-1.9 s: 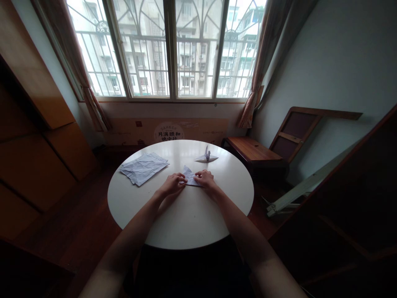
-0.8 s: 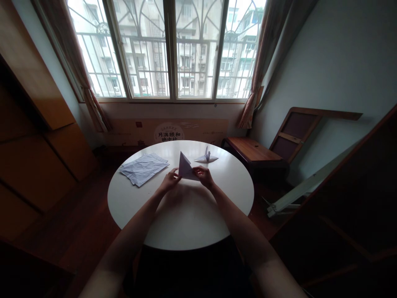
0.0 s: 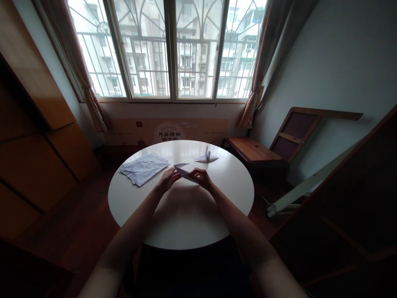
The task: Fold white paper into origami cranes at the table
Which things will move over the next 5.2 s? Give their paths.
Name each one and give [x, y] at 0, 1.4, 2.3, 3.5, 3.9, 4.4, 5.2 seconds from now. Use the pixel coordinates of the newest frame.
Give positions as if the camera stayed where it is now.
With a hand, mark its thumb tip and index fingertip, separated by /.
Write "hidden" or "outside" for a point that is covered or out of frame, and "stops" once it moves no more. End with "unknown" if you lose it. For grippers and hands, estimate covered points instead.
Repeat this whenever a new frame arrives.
partly folded white paper: [184, 171] [189, 175] [191, 170] [192, 174] [186, 177] [188, 181] [192, 185]
left hand: [177, 166]/[179, 168] [178, 168]/[179, 166] [180, 168]/[179, 166] [183, 171]/[183, 172] [180, 170]/[179, 170] [184, 174]/[179, 167] [187, 185]/[190, 182]
right hand: [188, 175]/[190, 176] [190, 171]/[191, 172] [195, 169]/[196, 163] unknown

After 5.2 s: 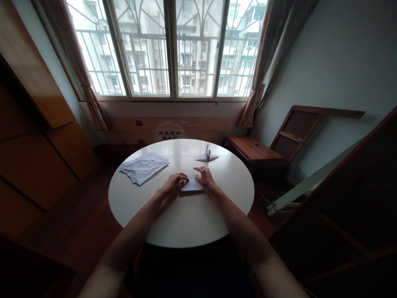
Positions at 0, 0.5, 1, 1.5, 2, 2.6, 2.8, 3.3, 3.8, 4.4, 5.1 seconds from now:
partly folded white paper: [192, 184] [191, 179] [187, 176] [188, 176] [189, 176] [189, 176] [189, 177] [188, 177] stops
left hand: [187, 184]/[190, 181] [188, 185]/[187, 184] [183, 180]/[184, 178] [185, 181]/[184, 176] [186, 182]/[185, 176] [186, 182]/[185, 176] [186, 182]/[185, 176] [186, 182]/[185, 176] [180, 178]/[181, 175] [175, 176]/[175, 177] [178, 175]/[179, 175]
right hand: [196, 176]/[193, 170] [195, 177]/[193, 175] [192, 179]/[191, 176] [190, 181]/[191, 175] [197, 176]/[195, 173] [199, 177]/[196, 174] [198, 177]/[196, 174] [194, 174]/[192, 172] [191, 180]/[189, 179] stops

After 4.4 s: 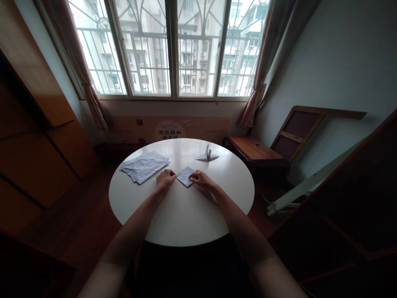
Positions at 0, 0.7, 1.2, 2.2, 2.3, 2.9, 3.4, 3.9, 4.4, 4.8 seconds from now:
left hand: [175, 175]/[175, 176] [178, 174]/[179, 174] [186, 182]/[185, 178] [183, 179]/[182, 175] [183, 179]/[182, 174] [186, 181]/[180, 172] [186, 181]/[180, 172] [186, 181]/[180, 172] [186, 182]/[189, 180] [184, 178]/[184, 173]

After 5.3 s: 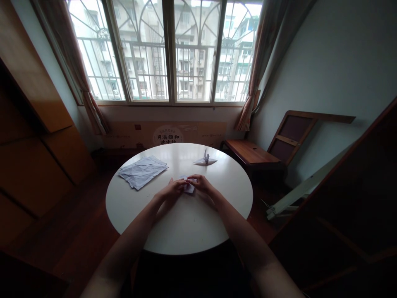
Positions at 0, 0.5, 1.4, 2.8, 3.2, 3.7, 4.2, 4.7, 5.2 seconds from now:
left hand: [183, 189]/[189, 184] [187, 187]/[190, 185] [187, 188]/[191, 185] [190, 196]/[191, 186] stops
right hand: [187, 181]/[186, 179] [187, 184]/[186, 183] [187, 185]/[186, 183] [194, 181]/[195, 178] stops

